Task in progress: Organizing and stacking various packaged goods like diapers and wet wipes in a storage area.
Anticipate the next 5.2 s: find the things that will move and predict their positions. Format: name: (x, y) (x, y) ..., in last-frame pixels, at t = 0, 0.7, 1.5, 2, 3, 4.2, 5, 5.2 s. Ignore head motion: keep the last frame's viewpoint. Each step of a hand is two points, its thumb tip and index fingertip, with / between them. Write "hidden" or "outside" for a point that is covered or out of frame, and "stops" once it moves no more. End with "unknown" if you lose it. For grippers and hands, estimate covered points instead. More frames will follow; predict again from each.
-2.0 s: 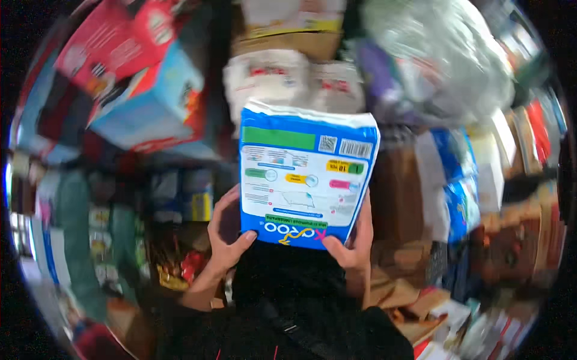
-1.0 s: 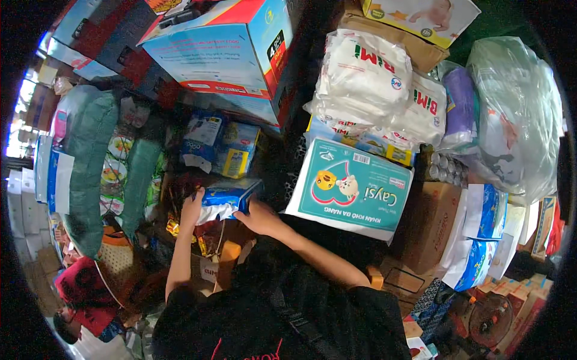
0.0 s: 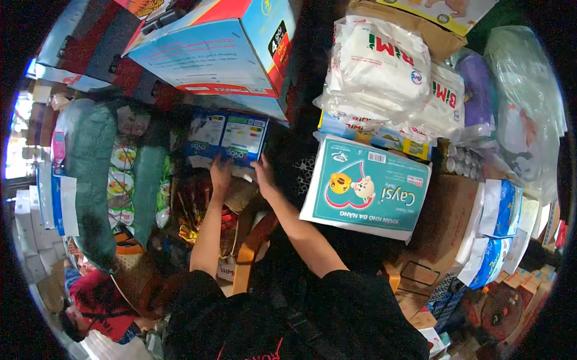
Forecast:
blue Karoo pack: (486, 261) (486, 261) (486, 261) (486, 261) (488, 282) (231, 187) (195, 149) (196, 148)
left hand: (227, 161)/(220, 153) (202, 155)/(197, 149) (283, 185)/(287, 170) (396, 293)/(406, 293) (405, 289)/(418, 275) (207, 184)/(218, 183) (173, 149)/(169, 150) (174, 144)/(170, 146)
right hand: (251, 161)/(262, 153) (240, 181)/(244, 177) (300, 275)/(305, 268) (482, 279)/(479, 276) (459, 309)/(467, 293) (256, 249)/(247, 205) (213, 192)/(217, 162) (213, 198)/(216, 172)

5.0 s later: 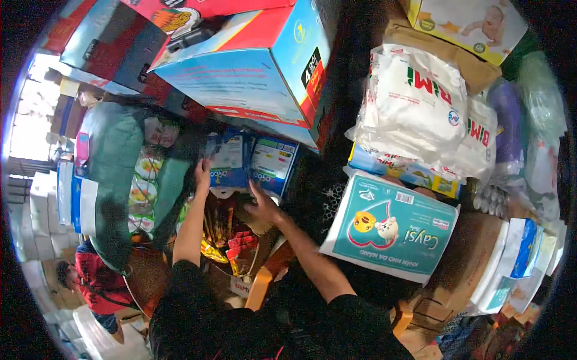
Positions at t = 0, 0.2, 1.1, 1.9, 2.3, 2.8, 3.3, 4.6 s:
blue Karoo pack: (229, 162) (230, 160) (235, 151) (227, 152) stops
blue Karoo pack: (523, 248) (523, 248) (523, 248) (526, 243) (526, 242) (499, 273) (445, 248) (268, 164)
left hand: (207, 159)/(203, 159) (209, 154)/(204, 154) (250, 163)/(236, 138) (311, 189)/(314, 171) (325, 212)/(331, 200) (392, 273)/(409, 260) (397, 273)/(400, 228) (244, 173)/(240, 165)
right hand: (243, 208)/(250, 178) (242, 213)/(247, 187) (231, 226)/(230, 215) (530, 254)/(533, 263) (524, 256)/(529, 256) (492, 298)/(500, 291) (433, 296)/(471, 273) (266, 188)/(288, 164)

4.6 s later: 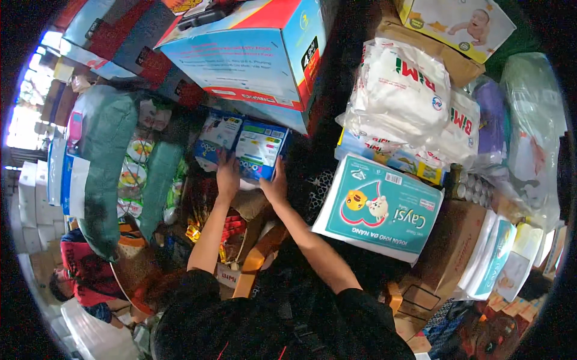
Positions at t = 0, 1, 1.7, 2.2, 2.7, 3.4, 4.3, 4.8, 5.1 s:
teal Caysi wipes pack: (492, 256) (492, 256) (492, 256) (488, 250) (479, 263) (477, 257) (403, 211) (284, 178) (280, 156)
left hand: (236, 160)/(233, 152) (226, 150)/(216, 133) (361, 232)/(381, 225) (374, 278)/(383, 269) (369, 260)/(379, 264) (371, 253)/(383, 238) (330, 212)/(322, 195) (224, 178)/(228, 176) (225, 165)/(221, 162)
right hand: (257, 175)/(279, 152) (250, 195)/(261, 169) (470, 284)/(469, 280) (466, 281)/(462, 282) (449, 298)/(447, 296) (451, 299)/(455, 289) (435, 271)/(452, 236) (310, 222)/(337, 187) (307, 204)/(331, 173)

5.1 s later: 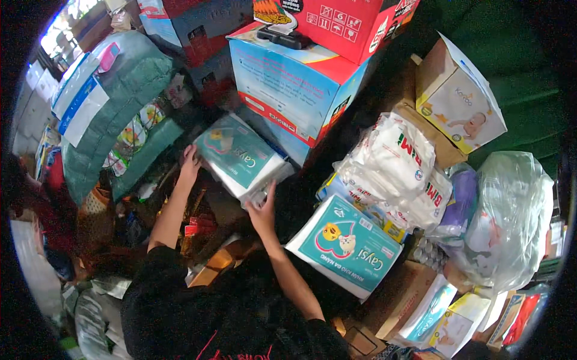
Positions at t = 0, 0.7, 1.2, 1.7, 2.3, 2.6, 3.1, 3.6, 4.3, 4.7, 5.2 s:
teal Caysi wipes pack: (240, 156) (239, 149) (244, 143) (244, 143) (244, 143) (244, 143) (244, 143) (244, 143) (244, 143) (244, 143) hidden
teal Caysi wipes pack: (430, 309) (430, 309) (430, 309) (427, 304) (405, 297) (400, 306) (403, 308) (421, 277) (223, 166) (225, 154) (238, 144)
left hand: (194, 146)/(192, 144) (232, 184)/(238, 164) (280, 193)/(288, 174) (339, 298)/(360, 303) (362, 305)/(378, 293) (363, 321)/(378, 298) (379, 326)/(396, 304) (373, 303)/(384, 261) (174, 147)/(167, 142) (182, 147)/(174, 151) (213, 134)/(191, 133)
right hand: (247, 197)/(274, 180) (250, 198)/(268, 187) (275, 267)/(270, 244) (418, 319)/(425, 330) (413, 316)/(424, 320) (413, 320)/(424, 319) (409, 322)/(416, 321) (407, 318)/(423, 311) (247, 222)/(273, 191) (243, 192)/(258, 179) (235, 196)/(252, 180)

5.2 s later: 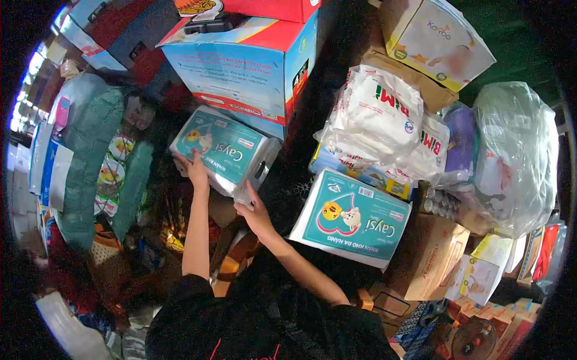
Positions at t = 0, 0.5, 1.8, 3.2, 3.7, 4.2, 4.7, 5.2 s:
white BiMi diaper pack: (381, 105) (381, 105) (403, 156) (450, 251) (458, 242) (463, 245) stops
white BiMi diaper pack: (428, 144) (428, 144) (428, 144) (428, 144) (428, 144) (428, 144) (423, 142) (456, 195)
left hand: (195, 148)/(174, 153) (189, 144)/(171, 146) (394, 201)/(401, 156) (418, 283)/(437, 256) (418, 296)/(429, 283) (418, 252)/(431, 239) (393, 161)/(401, 135) (418, 198)/(427, 171)
right hand: (235, 203)/(247, 181) (231, 222)/(236, 198) (411, 192)/(412, 178) (435, 262)/(456, 261) (446, 249)/(465, 250) (455, 238)/(474, 242) (425, 153)/(427, 155) (446, 216)/(446, 207)

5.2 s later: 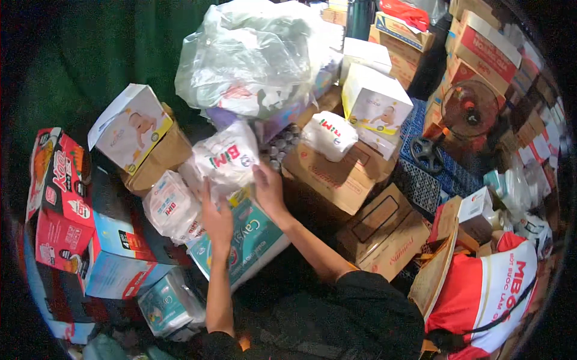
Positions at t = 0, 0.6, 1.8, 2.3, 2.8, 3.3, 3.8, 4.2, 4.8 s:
white BiMi diaper pack: (227, 160) (355, 195) (372, 158) (370, 152) (367, 158) stops
white BiMi diaper pack: (172, 205) (172, 205) (172, 205) (172, 205) (172, 205) (172, 205) (179, 212) (218, 190) (314, 173)
left hand: (222, 195)/(207, 180) (337, 220)/(336, 199) (351, 209)/(350, 186) (352, 213)/(350, 195) (344, 215)/(343, 193) (175, 221)/(151, 219) (165, 235)/(148, 228) (210, 228)/(192, 213) (293, 187)/(279, 168)
right hand: (255, 167)/(253, 163) (360, 217)/(376, 209) (369, 175)/(390, 163) (363, 172)/(383, 157) (364, 173)/(390, 162) (214, 207)/(212, 186) (196, 207)/(200, 197) (246, 195)/(248, 184) (330, 187)/(336, 181)

